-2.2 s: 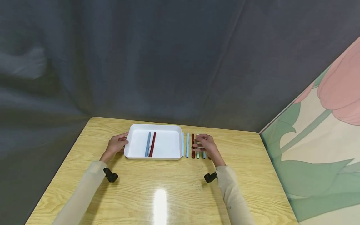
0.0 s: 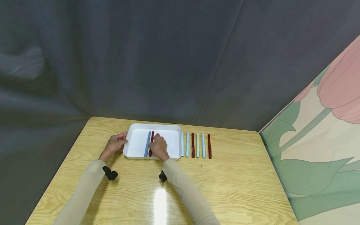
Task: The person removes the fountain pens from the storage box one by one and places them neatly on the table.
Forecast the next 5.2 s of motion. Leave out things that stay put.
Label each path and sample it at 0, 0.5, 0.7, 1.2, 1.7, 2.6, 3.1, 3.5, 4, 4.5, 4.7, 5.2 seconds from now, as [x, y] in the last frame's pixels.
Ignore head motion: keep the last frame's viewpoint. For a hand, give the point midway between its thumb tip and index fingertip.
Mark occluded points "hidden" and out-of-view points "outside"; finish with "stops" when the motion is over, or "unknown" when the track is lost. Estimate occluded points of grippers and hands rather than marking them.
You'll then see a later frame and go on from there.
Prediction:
dark red fountain pen: [151, 144] [154, 145] [155, 144] [160, 143] [165, 141] [186, 136] [197, 137] [207, 138] [215, 142] [214, 148] stops
right hand: [156, 141] [158, 144] [158, 144] [163, 141] [168, 139] [189, 134] [201, 133] [212, 135] [219, 139] [218, 146] stops

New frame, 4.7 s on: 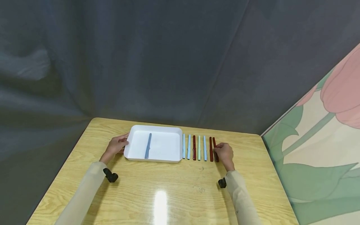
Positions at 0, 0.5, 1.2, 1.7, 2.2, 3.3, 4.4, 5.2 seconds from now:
right hand: [219, 149] [220, 146] [211, 140] [201, 138] [193, 137] [175, 137] [160, 143] [151, 144]

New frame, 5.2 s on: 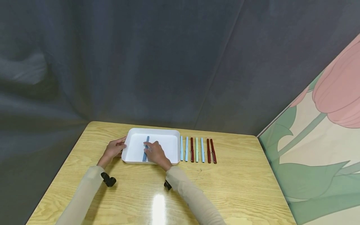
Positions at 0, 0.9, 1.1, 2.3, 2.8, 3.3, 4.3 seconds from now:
gray-blue fountain pen: [146, 149] [148, 149] [150, 149] [156, 148] [160, 148] [168, 146] [183, 143]
right hand: [148, 147] [148, 151] [151, 151] [160, 147] [164, 146] [171, 144] [186, 140]

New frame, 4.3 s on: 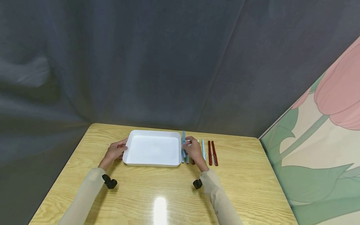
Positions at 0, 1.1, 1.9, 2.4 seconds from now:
gray-blue fountain pen: [184, 145] [206, 147] [220, 150] [219, 153]
right hand: [187, 142] [211, 144] [224, 148] [223, 151]

